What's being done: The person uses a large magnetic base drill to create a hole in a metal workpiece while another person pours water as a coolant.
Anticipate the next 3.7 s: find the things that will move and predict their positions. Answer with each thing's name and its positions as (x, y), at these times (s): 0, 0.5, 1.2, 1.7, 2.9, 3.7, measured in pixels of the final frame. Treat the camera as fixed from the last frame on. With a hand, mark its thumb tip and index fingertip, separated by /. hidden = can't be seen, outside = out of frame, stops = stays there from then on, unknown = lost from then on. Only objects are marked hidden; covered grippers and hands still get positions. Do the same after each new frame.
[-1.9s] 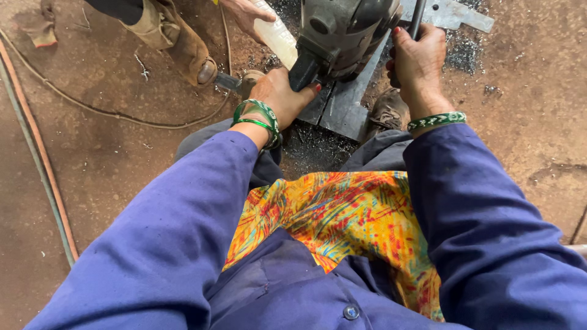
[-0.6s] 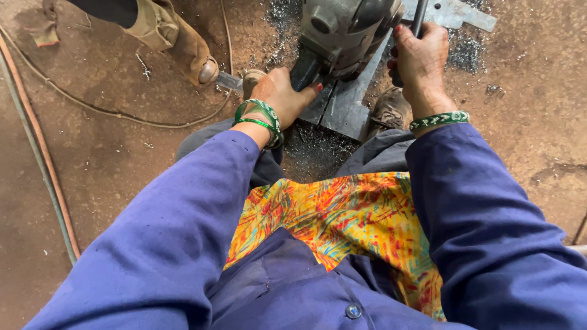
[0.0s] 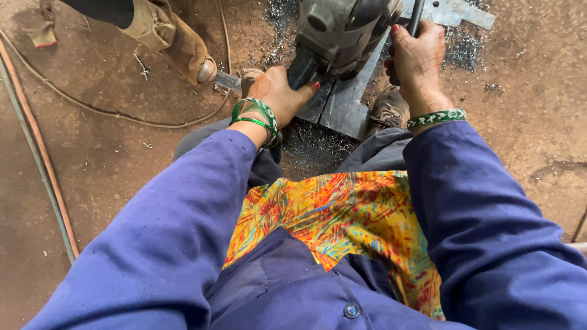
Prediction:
left hand: (316, 88)/(292, 86) (315, 89)/(290, 86) (317, 88)/(294, 84) (317, 88)/(291, 85) (316, 87)/(293, 84) (375, 207)/(370, 178)

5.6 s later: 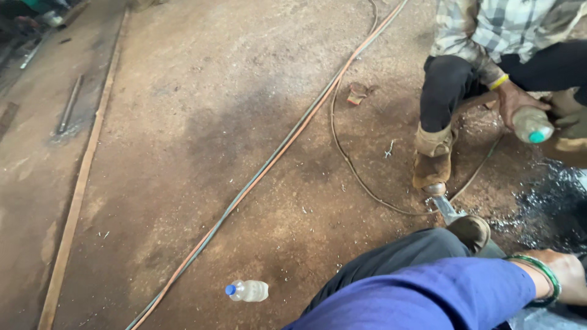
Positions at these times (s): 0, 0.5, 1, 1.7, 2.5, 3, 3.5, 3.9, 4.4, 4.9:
left hand: outside/(568, 281) outside/(583, 263) outside/(583, 267) (586, 272)/(552, 249) outside/(543, 248) stops

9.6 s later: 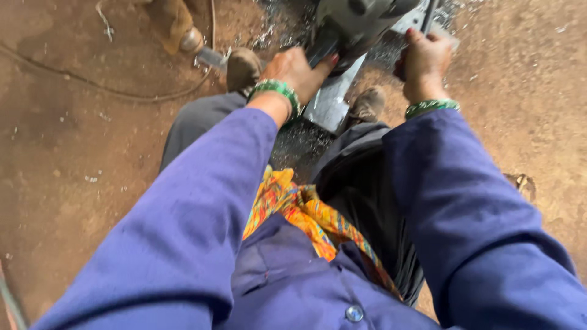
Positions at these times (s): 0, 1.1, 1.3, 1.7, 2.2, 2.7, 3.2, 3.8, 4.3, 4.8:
left hand: (337, 59)/(306, 63) (334, 81)/(304, 70) (333, 78)/(304, 68) (334, 76)/(304, 65) (334, 78)/(306, 68) (333, 76)/(304, 67) (333, 74)/(301, 63) (333, 77)/(304, 66) (337, 76)/(310, 67) (348, 79)/(321, 68)
right hand: (411, 26)/(411, 34) (408, 32)/(406, 45) (409, 31)/(408, 46) (411, 32)/(408, 44) (411, 29)/(408, 43) (410, 27)/(408, 41) (412, 30)/(409, 45) (412, 29)/(411, 43) (416, 33)/(416, 43) unknown

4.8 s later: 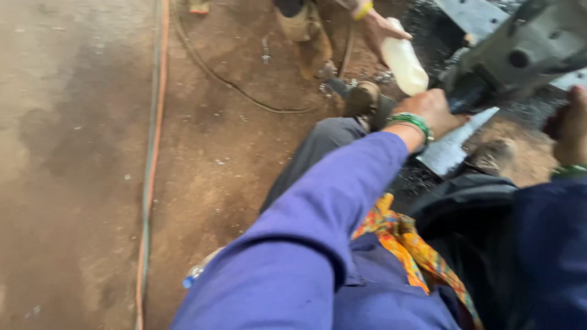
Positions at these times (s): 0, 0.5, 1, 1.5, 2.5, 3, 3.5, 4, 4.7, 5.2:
black drill feed lever: outside outside outside outside (584, 80) (586, 80) (584, 82) stops
left hand: (469, 121)/(439, 107) (458, 121)/(430, 109) (456, 121)/(427, 107) (456, 123)/(425, 109) (455, 120)/(426, 105) stops

